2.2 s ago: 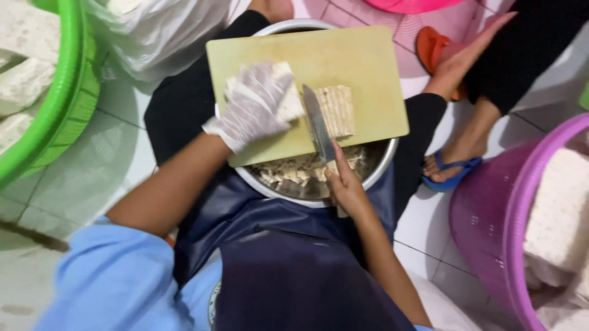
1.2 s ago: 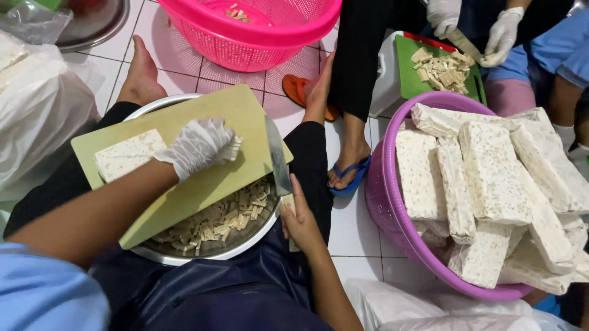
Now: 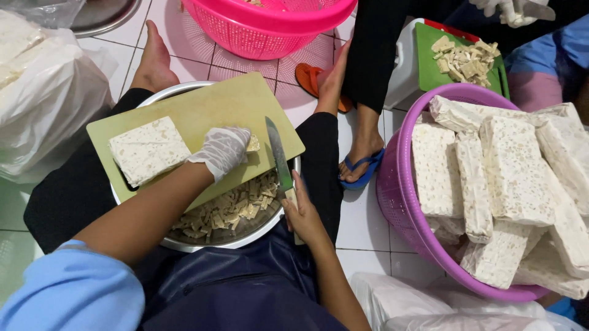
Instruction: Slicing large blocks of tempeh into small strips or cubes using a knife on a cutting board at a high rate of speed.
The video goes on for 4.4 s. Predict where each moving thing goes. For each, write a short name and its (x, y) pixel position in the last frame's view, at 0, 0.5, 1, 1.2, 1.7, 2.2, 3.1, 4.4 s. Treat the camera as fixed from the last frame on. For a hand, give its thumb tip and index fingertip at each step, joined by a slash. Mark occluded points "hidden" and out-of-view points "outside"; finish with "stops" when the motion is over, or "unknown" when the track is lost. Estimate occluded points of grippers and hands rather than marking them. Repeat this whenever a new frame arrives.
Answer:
kitchen knife: (283, 171) (280, 171) (268, 167) (263, 159) (260, 162) (259, 164) (265, 165) (255, 185)
stack of tempeh slices: (245, 143) (243, 144) (241, 145) (238, 144) (239, 146) (239, 146) (236, 149) (241, 157)
left hand: (243, 158)/(242, 144) (255, 159)/(246, 137) (232, 162)/(231, 140) (240, 158)/(229, 142) (239, 161)/(233, 145) (244, 167)/(237, 142) (248, 169)/(231, 132) (232, 177)/(230, 164)
right hand: (285, 202)/(292, 173) (284, 201)/(290, 173) (273, 197)/(276, 167) (270, 197)/(271, 167) (268, 196)/(267, 168) (266, 200)/(267, 170) (269, 198)/(270, 174) (263, 218)/(263, 188)

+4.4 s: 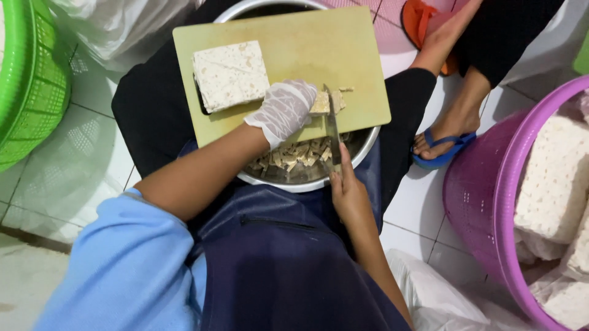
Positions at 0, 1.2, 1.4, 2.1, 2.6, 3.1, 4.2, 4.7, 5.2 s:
kitchen knife: (333, 138) (322, 128) (320, 136) (324, 127) (323, 125) (319, 127) (309, 129) (313, 129) (307, 124)
stack of tempeh slices: (323, 101) (321, 102) (318, 102) (318, 100) (322, 101) (324, 99) (312, 98) stops
left hand: (304, 120)/(306, 104) (302, 121)/(300, 103) (299, 126)/(299, 87) (292, 116)/(290, 102) (294, 113)/(294, 102) (294, 112)/(293, 99) (268, 126)/(280, 47) (290, 94)/(277, 66) (291, 88)/(283, 79)
right hand: (331, 175)/(340, 143) (324, 172)/(329, 138) (321, 171)/(326, 136) (325, 174)/(331, 139) (324, 173)/(329, 138) (322, 173)/(326, 137) (314, 168)/(318, 134) (314, 172)/(320, 135) (309, 169)/(313, 130)

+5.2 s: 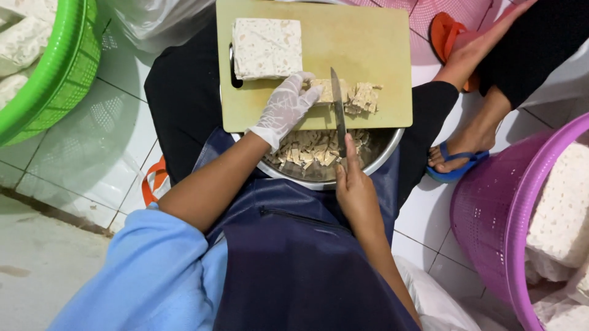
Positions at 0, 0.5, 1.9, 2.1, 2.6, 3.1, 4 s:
kitchen knife: (341, 124) (346, 125) (334, 124) (326, 127) (336, 127) (330, 120) (323, 109)
right hand: (336, 168)/(345, 131) (342, 171)/(352, 133) (335, 173)/(342, 136) (327, 168)/(332, 132) (337, 172)/(345, 135) (333, 162)/(338, 122) (320, 155)/(327, 116)

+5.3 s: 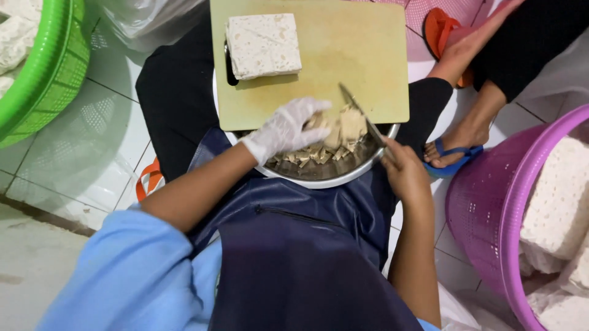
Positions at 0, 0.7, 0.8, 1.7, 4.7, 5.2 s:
kitchen knife: (370, 127) (383, 136) (385, 135) (376, 117) (423, 137) (420, 132)
left hand: (328, 134)/(329, 106) (314, 158)/(317, 154) (311, 169)/(316, 164) (306, 102)/(312, 27) unknown
right hand: (380, 160)/(382, 138) (391, 178)/(396, 155) (393, 177)/(399, 156) (376, 145)/(381, 125) (408, 174)/(428, 148) (409, 171)/(427, 145)

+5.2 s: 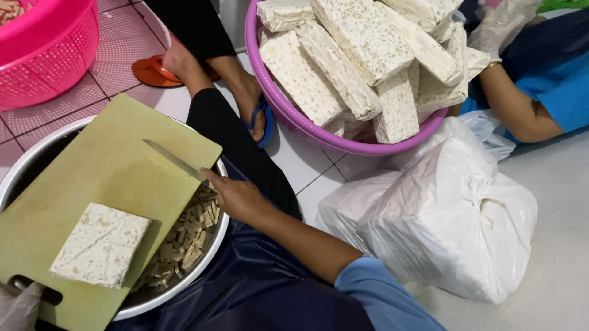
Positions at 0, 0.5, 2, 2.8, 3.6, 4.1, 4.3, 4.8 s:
kitchen knife: (187, 168) (181, 173) (163, 154) (141, 235) (141, 226) (133, 236) (147, 239) (134, 241)
white tempeh block: (101, 246) (101, 246) (101, 246) (111, 253) (115, 254) stops
right hand: (223, 191)/(202, 168) (206, 198)/(192, 175) (190, 181)/(181, 157) (185, 254)/(161, 234) (183, 250)/(161, 225) (181, 259)/(158, 241) (178, 257)/(153, 232) (183, 261)/(154, 243)

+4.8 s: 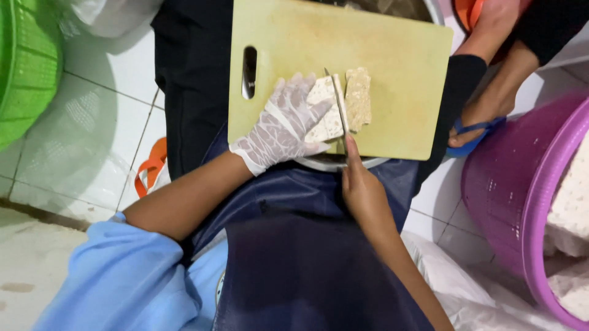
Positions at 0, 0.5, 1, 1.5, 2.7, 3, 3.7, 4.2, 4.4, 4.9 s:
kitchen knife: (342, 120) (343, 128) (349, 127) (332, 121) (334, 127) (327, 125) (398, 133) (432, 144) (433, 139) (429, 138)
white tempeh block: (318, 110) (313, 114) (311, 115) (305, 117) (303, 115) (298, 114) (277, 86) (290, 69) stops
stack of tempeh slices: (358, 98) (358, 98) (358, 98) (358, 98) (358, 98) (358, 98) (358, 98) (349, 108) (364, 93) (373, 94)
left hand: (323, 154)/(329, 104) (321, 156)/(325, 106) (319, 155)/(324, 106) (318, 158)/(322, 107) (314, 153)/(312, 100) (316, 151)/(310, 100) (317, 117)/(343, 53) (361, 102)/(369, 87) (346, 113)/(367, 81) (355, 117)/(382, 84)
right hand: (346, 173)/(350, 139) (347, 178)/(353, 143) (351, 172)/(359, 135) (338, 172)/(340, 138) (344, 178)/(347, 141) (336, 178)/(339, 142) (388, 169)/(412, 136) (411, 177)/(442, 154) (412, 173)/(443, 149) (409, 170)/(439, 146)

